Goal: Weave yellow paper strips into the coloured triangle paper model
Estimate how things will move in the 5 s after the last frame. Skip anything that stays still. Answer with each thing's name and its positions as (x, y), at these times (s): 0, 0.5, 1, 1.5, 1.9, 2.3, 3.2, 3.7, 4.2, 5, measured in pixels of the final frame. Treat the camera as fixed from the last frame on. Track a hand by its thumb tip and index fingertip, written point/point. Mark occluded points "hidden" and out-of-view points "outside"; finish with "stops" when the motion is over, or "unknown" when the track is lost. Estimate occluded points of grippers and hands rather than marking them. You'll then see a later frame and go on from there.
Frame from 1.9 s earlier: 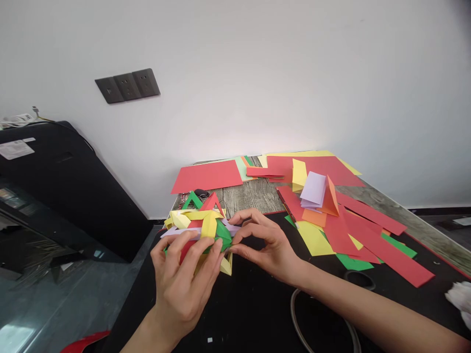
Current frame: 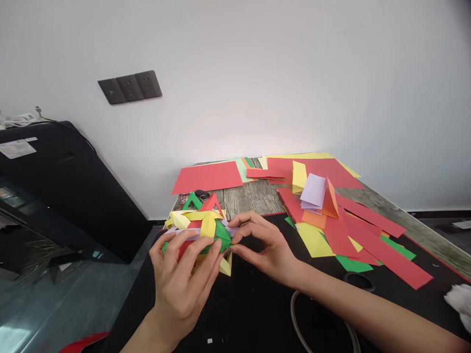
right hand: (232, 247)/(234, 246) (228, 248)/(233, 246) (227, 245)/(231, 247) (225, 246)/(230, 247) (224, 247)/(230, 247) (222, 244)/(228, 243) (226, 236)/(223, 234) (228, 234)/(211, 236) (227, 237)/(212, 240) (226, 238)/(215, 239)

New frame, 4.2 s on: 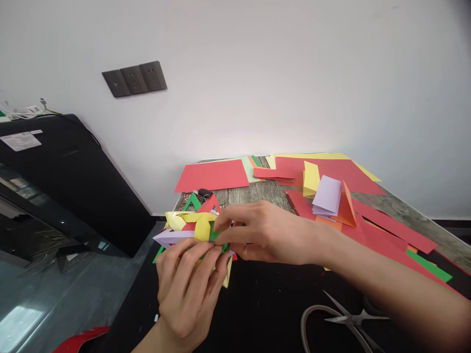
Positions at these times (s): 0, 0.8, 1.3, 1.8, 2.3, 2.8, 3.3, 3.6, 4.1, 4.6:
right hand: (232, 246)/(215, 248) (231, 248)/(219, 248) (232, 248)/(222, 252) (235, 245)/(217, 249) (232, 246)/(222, 252) (233, 243)/(223, 250) (229, 248)/(225, 248) stops

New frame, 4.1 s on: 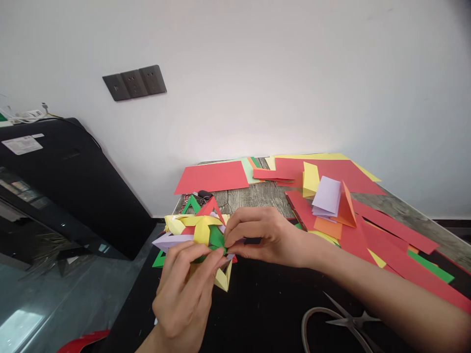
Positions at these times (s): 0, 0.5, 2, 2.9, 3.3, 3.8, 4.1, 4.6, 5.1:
multicoloured woven paper model: (197, 240) (198, 240) (196, 253) (241, 236) (361, 214) (360, 220) (324, 255) (301, 289) (313, 293)
left hand: (212, 256)/(227, 254) (212, 257)/(225, 255) (132, 242)/(142, 232) (116, 265)/(168, 211) (149, 309)/(208, 230) (232, 290)/(247, 253) outside/(256, 261) outside/(233, 237) outside/(230, 238)
right hand: (229, 251)/(227, 253) (228, 247)/(226, 252) (210, 254)/(232, 208) (294, 231)/(260, 226) (381, 234)/(341, 242) (381, 236)/(338, 242) (395, 249)/(318, 239) (372, 272)/(317, 240) (352, 296)/(303, 272)

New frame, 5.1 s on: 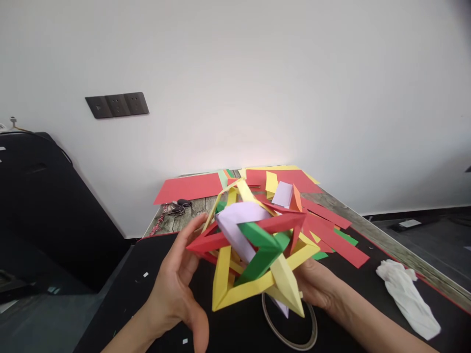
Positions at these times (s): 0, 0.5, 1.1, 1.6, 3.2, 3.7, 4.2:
multicoloured woven paper model: (252, 245) (266, 274) (300, 226) (289, 229) hidden hidden outside
left hand: (203, 322)/(199, 218) (227, 313)/(220, 208) (172, 251)/(184, 211) outside/(168, 321) unknown
right hand: (276, 244)/(253, 241) (310, 236)/(264, 252) (312, 220)/(289, 228) (336, 240)/(307, 226) unknown

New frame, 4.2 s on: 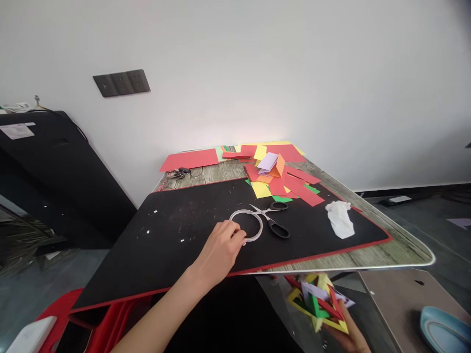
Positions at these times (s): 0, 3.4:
thin roll of tape: (246, 226) (209, 194)
left hand: (243, 239)/(247, 238) (187, 178)/(185, 172)
right hand: (332, 295)/(324, 292) (251, 265)/(239, 265)

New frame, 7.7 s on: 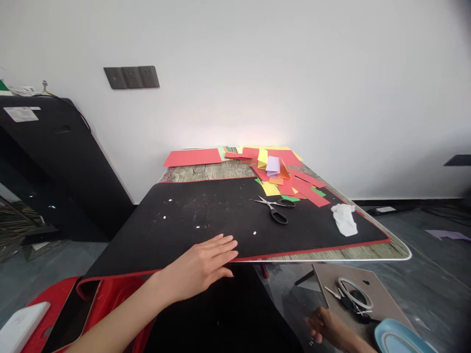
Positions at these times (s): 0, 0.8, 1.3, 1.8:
left hand: (233, 268)/(244, 253) (289, 333)/(288, 305) (220, 270)/(218, 241) (165, 215)/(165, 218)
right hand: (303, 318)/(308, 333) (279, 276)/(250, 270) (330, 212)/(327, 204) (278, 206)/(274, 203)

